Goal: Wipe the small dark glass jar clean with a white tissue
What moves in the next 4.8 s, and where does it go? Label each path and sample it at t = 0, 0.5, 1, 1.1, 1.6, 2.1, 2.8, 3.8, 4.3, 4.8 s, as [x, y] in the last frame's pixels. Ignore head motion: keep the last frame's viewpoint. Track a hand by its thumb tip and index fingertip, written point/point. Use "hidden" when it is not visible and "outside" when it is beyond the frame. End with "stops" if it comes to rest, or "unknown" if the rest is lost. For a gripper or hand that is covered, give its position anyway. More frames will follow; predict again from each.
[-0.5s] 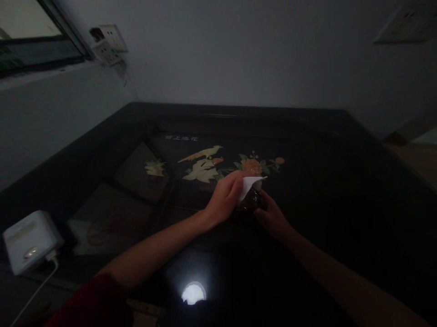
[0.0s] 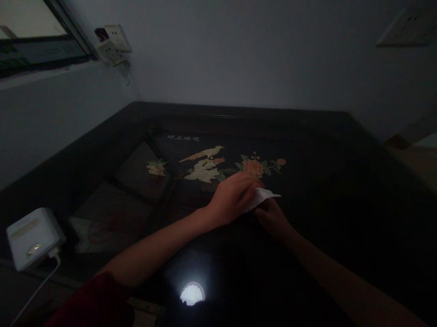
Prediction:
small dark glass jar: [248, 199] [246, 197] [248, 198] [250, 198] [254, 205] [246, 198] [255, 207] [247, 199] stops
white tissue: [262, 195] [242, 175] [245, 177] [247, 180] [257, 192] [243, 175] [259, 193] [248, 179] [263, 198] [248, 181]
left hand: [256, 186]/[267, 194] [236, 178]/[242, 180] [237, 174]/[243, 183] [243, 174]/[248, 186] [252, 183]/[263, 192] [239, 177]/[243, 182] [252, 185]/[257, 192] [241, 175]/[245, 182] [256, 191]/[260, 196] [242, 174]/[245, 185]
right hand: [247, 209]/[248, 200] [250, 212]/[248, 193] [250, 210]/[248, 194] [251, 210]/[248, 194] [248, 208]/[248, 195] [250, 211]/[247, 191] [247, 211]/[248, 198] [249, 212]/[246, 190] [246, 214]/[248, 202] [249, 208]/[247, 190]

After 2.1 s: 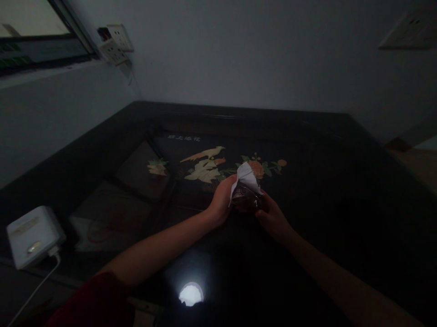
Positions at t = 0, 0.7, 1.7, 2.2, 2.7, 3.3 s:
small dark glass jar: [247, 199] [256, 208] [247, 200] [248, 200] [249, 200] [247, 196]
white tissue: [244, 175] [260, 194] [249, 179] [264, 199] [249, 181] [242, 174]
left hand: [240, 177]/[244, 182] [254, 186]/[258, 193] [243, 176]/[246, 183] [257, 191]/[261, 197] [243, 175]/[246, 186] [233, 173]/[239, 181]
right hand: [251, 212]/[248, 192] [248, 212]/[249, 198] [250, 213]/[246, 191] [247, 215]/[249, 202] [250, 209]/[248, 191] [248, 204]/[248, 193]

